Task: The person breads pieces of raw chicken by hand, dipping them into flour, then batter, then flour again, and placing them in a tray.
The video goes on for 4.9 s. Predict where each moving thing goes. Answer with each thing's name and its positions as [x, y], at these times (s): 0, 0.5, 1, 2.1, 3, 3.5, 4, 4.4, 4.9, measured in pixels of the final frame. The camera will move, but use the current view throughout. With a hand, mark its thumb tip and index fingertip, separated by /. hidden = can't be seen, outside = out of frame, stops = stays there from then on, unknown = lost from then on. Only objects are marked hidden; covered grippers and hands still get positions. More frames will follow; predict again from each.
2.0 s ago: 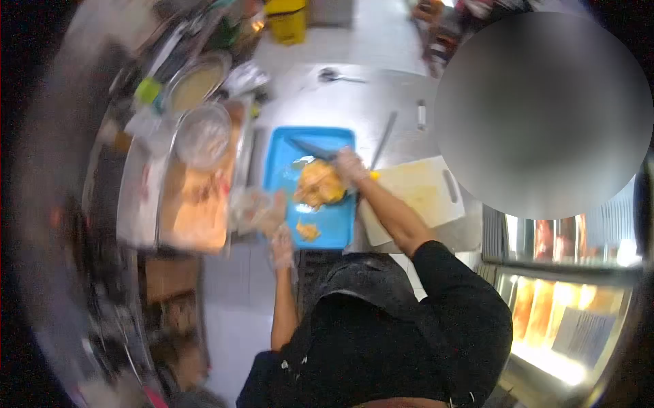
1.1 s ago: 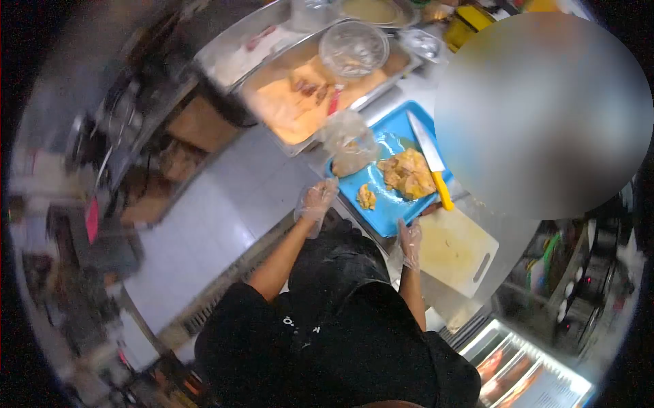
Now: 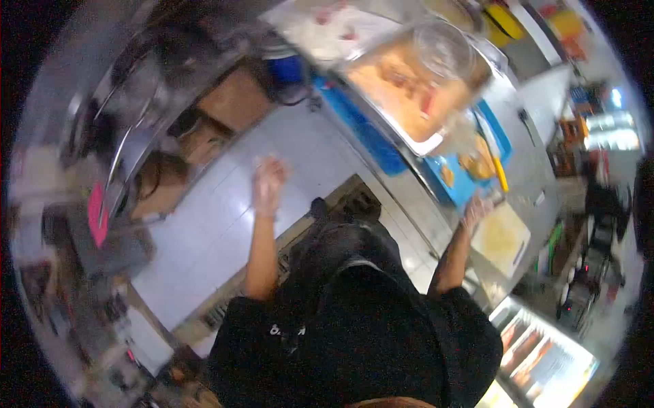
left hand: [263, 164]/[274, 158] [244, 159]/[242, 152] [231, 111]/[219, 112] [182, 100]/[193, 92] [314, 18]/[314, 23] [330, 18]/[330, 22] [328, 27]/[327, 31] stops
right hand: [482, 182]/[484, 183] [279, 210]/[274, 200] [265, 136]/[267, 134] [225, 96]/[224, 91] [391, 70]/[399, 67] [389, 71]/[398, 65] [390, 68]/[399, 61] [401, 73]/[406, 69] [394, 85]/[402, 77]

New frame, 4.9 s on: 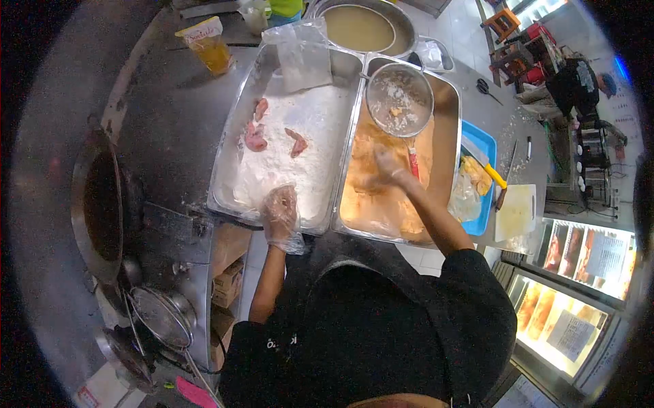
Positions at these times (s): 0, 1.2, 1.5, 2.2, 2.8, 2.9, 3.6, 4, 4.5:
bunch of breaded chicken strips: hidden [363, 157] [365, 140] [372, 157] [364, 154] [363, 156] [367, 155] [383, 144] [381, 150]
right hand: [372, 172]/[373, 155] [360, 158]/[359, 148] [353, 141]/[360, 132] [370, 162]/[369, 148] [357, 158]/[360, 142] [359, 158]/[362, 147] [360, 149]/[360, 149] [378, 147]/[374, 134] [378, 151]/[379, 147]

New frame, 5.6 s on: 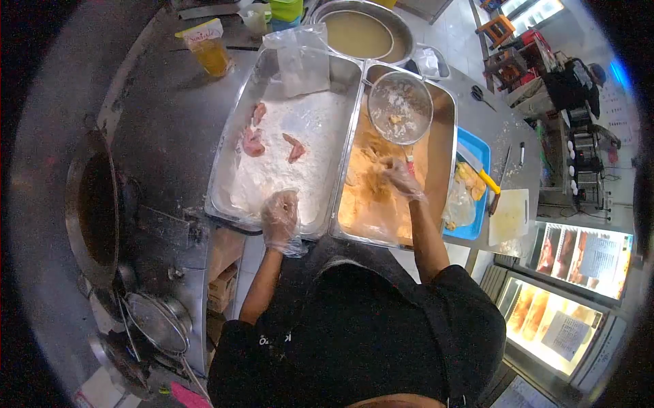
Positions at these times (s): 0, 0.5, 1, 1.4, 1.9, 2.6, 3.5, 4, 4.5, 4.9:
bunch of breaded chicken strips: [382, 173] [357, 183] [380, 160] [380, 158] [404, 134] [404, 118] [374, 62] [361, 40] stops
single breaded chicken strip: hidden hidden hidden hidden [371, 152] [371, 152] [371, 152] [371, 153] [374, 156] [386, 137]
right hand: [377, 169]/[380, 167] [351, 177]/[357, 174] [377, 162]/[378, 161] [386, 154]/[384, 156] [412, 133]/[407, 125] [409, 112]/[405, 108] [402, 85]/[394, 78] [370, 153]/[369, 151] [372, 153]/[374, 155] [385, 135]/[384, 137]

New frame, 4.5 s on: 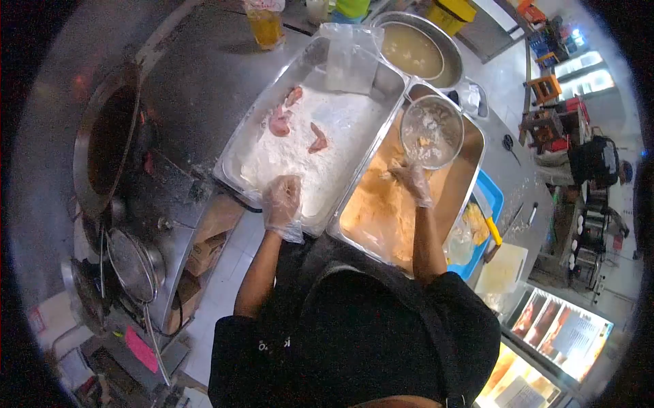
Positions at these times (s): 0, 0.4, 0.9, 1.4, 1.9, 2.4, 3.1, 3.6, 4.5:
bunch of breaded chicken strips: [413, 57] [413, 57] [413, 57] [413, 57] [414, 55] [421, 68] [430, 55] [450, 18] [429, 114]
single breaded chicken strip: [393, 170] [410, 156] [425, 64] hidden hidden hidden hidden hidden hidden
round steel colander: [410, 51] [410, 51] [410, 51] [408, 50] [411, 46] [427, 49] [444, 48] [469, 19] [443, 113]
right hand: [392, 167]/[393, 169] [410, 154]/[407, 156] [421, 57]/[425, 59] [434, 60]/[434, 64] [436, 63]/[437, 65] [452, 68]/[453, 73] [460, 86]/[461, 85] [469, 60]/[472, 66] [500, 149]/[502, 136]

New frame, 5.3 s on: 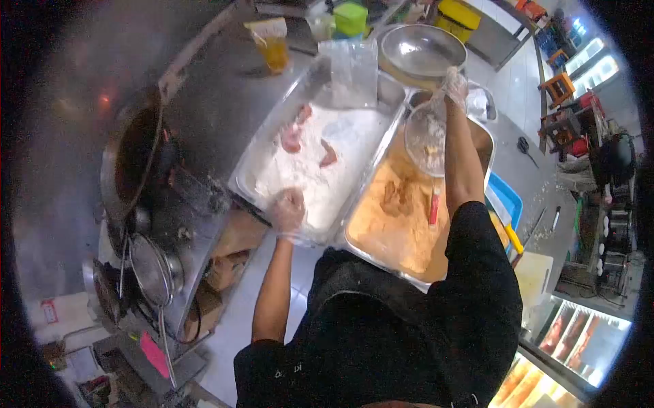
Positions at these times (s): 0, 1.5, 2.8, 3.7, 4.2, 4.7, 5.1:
bunch of breaded chicken strips: [398, 198] [398, 198] [383, 204] [404, 209] [397, 231] [381, 212] [396, 201]
round steel colander: [423, 51] [415, 67] stops
empty clear plastic bag: [382, 245] [453, 210] [476, 112] stops
right hand: [443, 75]/[448, 75] [469, 197]/[471, 196] [393, 192]/[395, 192] [397, 207]/[391, 206] [389, 226]/[397, 221] [378, 217]/[381, 202] [384, 198]/[390, 184]

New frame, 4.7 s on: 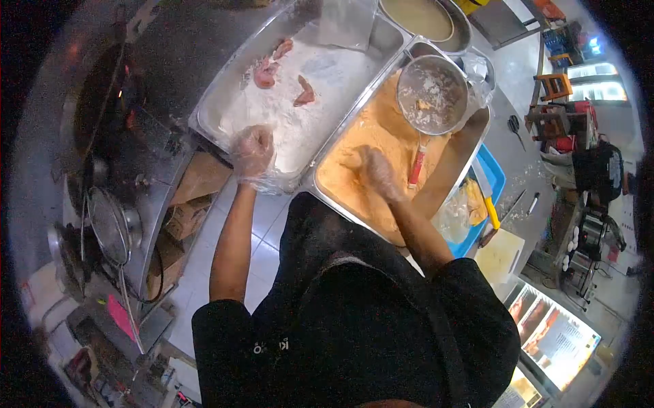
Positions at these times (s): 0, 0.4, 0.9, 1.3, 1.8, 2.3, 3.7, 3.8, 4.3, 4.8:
bunch of breaded chicken strips: [360, 161] [380, 151] [382, 169] [365, 163] [393, 153] [379, 164] [363, 165] [372, 151] [386, 144] [396, 149]
right hand: [355, 166]/[361, 151] [365, 147]/[374, 133] [379, 171]/[384, 161] [353, 166]/[363, 150] [389, 156]/[389, 146] [381, 167]/[384, 165] [361, 162]/[362, 157] [370, 158]/[370, 150] [403, 142]/[401, 140] [391, 144]/[393, 143]

